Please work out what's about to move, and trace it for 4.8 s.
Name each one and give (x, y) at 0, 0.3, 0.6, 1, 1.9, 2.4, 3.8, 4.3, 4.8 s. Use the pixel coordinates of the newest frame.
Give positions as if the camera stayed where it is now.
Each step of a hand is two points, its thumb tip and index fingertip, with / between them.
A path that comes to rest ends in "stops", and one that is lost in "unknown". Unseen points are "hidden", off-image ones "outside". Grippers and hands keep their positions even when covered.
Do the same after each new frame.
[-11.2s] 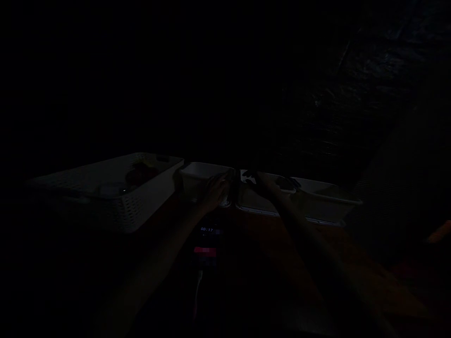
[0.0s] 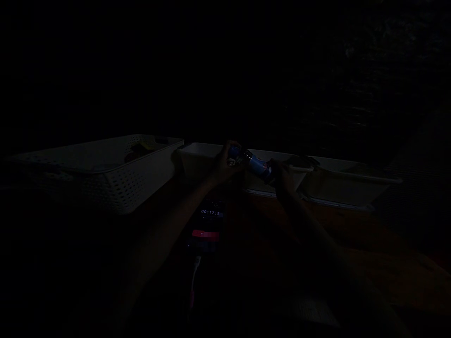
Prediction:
blue bottle: (254, 164) (260, 167) (266, 169) (264, 174) (259, 184) (254, 182) (255, 175) stops
left hand: (249, 165)/(240, 145) (238, 154)/(242, 158) (243, 161)/(243, 165) (247, 178)/(246, 181) (245, 204)/(249, 196) (248, 198)/(249, 191) (247, 178)/(246, 166) (257, 185)/(250, 181) (257, 185)/(250, 183)
right hand: (273, 159)/(268, 165) (282, 158)/(279, 166) (290, 155)/(287, 162) (291, 154)/(286, 161) (269, 165)/(269, 169) (264, 163)/(270, 155) (247, 174)/(251, 167) (246, 181)/(247, 173) (246, 181)/(247, 173)

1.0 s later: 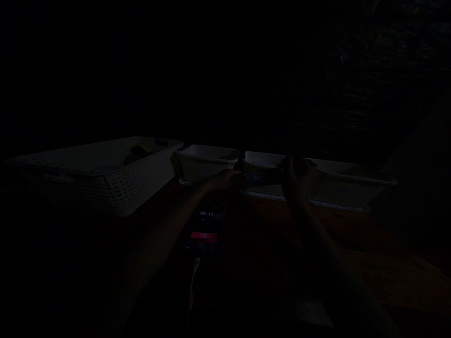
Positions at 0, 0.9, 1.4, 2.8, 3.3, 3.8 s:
blue bottle: (262, 177) (258, 186) (253, 184) (253, 177) stops
left hand: (246, 180)/(245, 183) (244, 206)/(248, 198) (247, 200)/(248, 192) (246, 180)/(245, 168) (255, 187)/(249, 183) (255, 187)/(248, 185)
right hand: (289, 156)/(284, 164) (267, 168)/(267, 171) (262, 165)/(268, 158) (246, 176)/(249, 169) (245, 183)/(245, 175) (245, 183)/(245, 175)

